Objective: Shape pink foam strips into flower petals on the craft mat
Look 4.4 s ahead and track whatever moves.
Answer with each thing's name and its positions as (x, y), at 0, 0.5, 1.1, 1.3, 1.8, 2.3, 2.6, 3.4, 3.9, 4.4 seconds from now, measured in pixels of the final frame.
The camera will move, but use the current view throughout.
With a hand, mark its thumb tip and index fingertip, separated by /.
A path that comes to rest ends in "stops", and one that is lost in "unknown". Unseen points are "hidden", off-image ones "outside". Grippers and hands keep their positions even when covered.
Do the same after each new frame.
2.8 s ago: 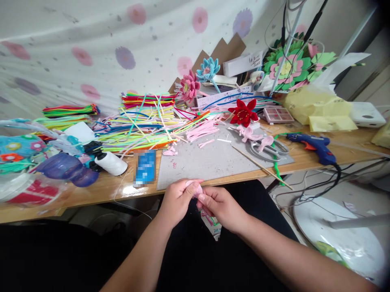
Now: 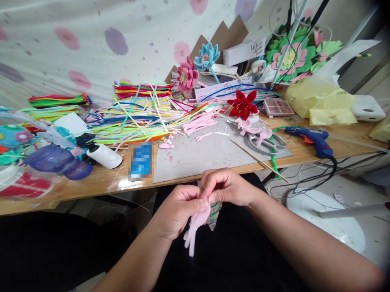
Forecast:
pink pipe-cleaner petal: (199, 217) (201, 199) (198, 193) (197, 192) (197, 192) (190, 186) (194, 198) (195, 196) (194, 194) (188, 187)
left hand: (211, 203)/(207, 209) (207, 198)/(205, 205) (199, 195)/(199, 204) (196, 190)/(195, 205) (203, 191)/(201, 203) (193, 180)/(190, 185) (191, 191)/(189, 201) (192, 190)/(192, 191) (190, 189)/(188, 195) (193, 180)/(194, 186)
right hand: (208, 203)/(205, 200) (210, 193)/(208, 193) (207, 188)/(205, 187) (206, 189)/(204, 188) (207, 188)/(204, 192) (196, 184)/(197, 187) (195, 188)/(199, 194) (189, 195)/(197, 195) (192, 191)/(200, 196) (193, 198)/(194, 205)

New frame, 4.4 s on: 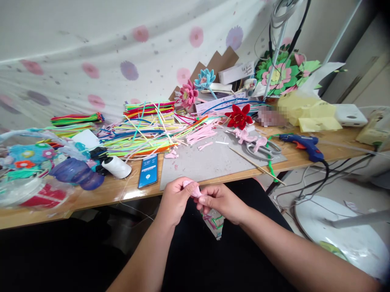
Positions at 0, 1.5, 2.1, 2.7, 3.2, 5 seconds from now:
pink pipe-cleaner petal: (193, 190) (187, 192) (200, 149) (169, 165) (174, 154) hidden
left hand: (198, 183)/(198, 190) (198, 194)/(192, 189) (184, 174)/(184, 176) (176, 167)/(175, 176) (175, 169)/(176, 178) unknown
right hand: (198, 199)/(199, 206) (202, 198)/(200, 196) (211, 162)/(209, 165) (180, 177)/(181, 179) (186, 160)/(185, 164) (258, 148)/(254, 139)

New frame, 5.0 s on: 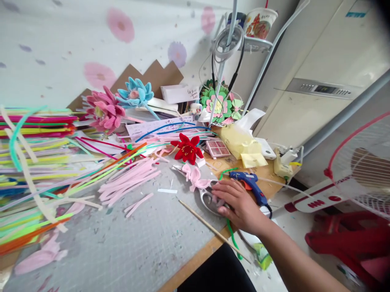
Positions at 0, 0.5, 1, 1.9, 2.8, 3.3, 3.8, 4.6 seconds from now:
bunch of pink pipe-cleaner strips: hidden hidden hidden (112, 188) (55, 234) (73, 220) (70, 225) (101, 218)
right hand: (218, 208)/(211, 192) (196, 190)/(191, 185) (149, 208)/(145, 204) (122, 187)/(121, 190) (41, 261)/(59, 249) (88, 218)/(84, 223) (78, 231)/(81, 222) (117, 201)/(120, 204)

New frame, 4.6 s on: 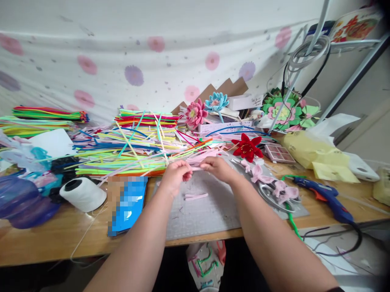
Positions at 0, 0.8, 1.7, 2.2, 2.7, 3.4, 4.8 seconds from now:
bunch of pink pipe-cleaner strips: (196, 169) (196, 165) (198, 166) (190, 163) (190, 164) (190, 166) (201, 182)
left hand: (192, 169)/(191, 170) (193, 170)/(193, 175) (200, 168)/(196, 167) (188, 158)/(186, 161) (187, 162)/(185, 163) (187, 162)/(186, 164) (198, 179)/(194, 182)
right hand: (202, 164)/(201, 167) (209, 164)/(207, 165) (205, 155)/(204, 150) (200, 166)/(193, 167) (192, 171)/(190, 165) (195, 169)/(195, 170) (208, 171)/(206, 169)

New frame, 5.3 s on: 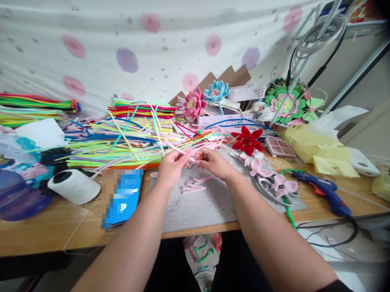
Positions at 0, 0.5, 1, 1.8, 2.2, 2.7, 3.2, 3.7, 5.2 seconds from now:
short pink pipe-cleaner strip: hidden hidden hidden hidden hidden hidden hidden (192, 178) (196, 157)
right hand: (197, 162)/(196, 160) (193, 165)/(191, 163) (192, 168)/(190, 166) (195, 168)/(202, 173) (193, 166)/(194, 171) (192, 164)/(196, 170) (200, 174)/(201, 175) (196, 181)/(199, 181) (198, 154)/(202, 156)

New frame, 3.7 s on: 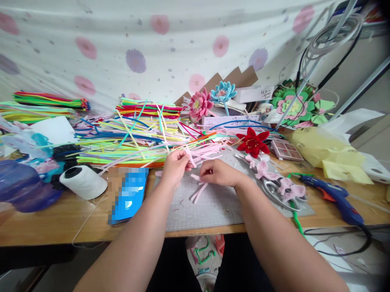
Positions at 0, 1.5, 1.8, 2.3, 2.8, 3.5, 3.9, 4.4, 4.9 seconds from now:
bunch of pink pipe-cleaner strips: (190, 158) (195, 158) (195, 159) (192, 164) (188, 161) (193, 157) (199, 158) stops
short pink pipe-cleaner strip: (197, 178) (202, 157) (200, 161) hidden hidden hidden hidden hidden hidden
left hand: (192, 157)/(189, 159) (197, 157)/(190, 158) (197, 156)/(189, 158) (200, 159)/(193, 162) (194, 152)/(191, 156) (192, 151)/(191, 151) (201, 163)/(201, 153) (204, 159)/(203, 154) (200, 158)/(202, 156)
right hand: (201, 181)/(203, 182) (203, 154)/(208, 156) (200, 157)/(204, 159) (194, 167)/(200, 167) (189, 171)/(194, 166) (197, 164)/(197, 167) (200, 159)/(201, 164) (199, 159)/(200, 167) (197, 158)/(198, 163)

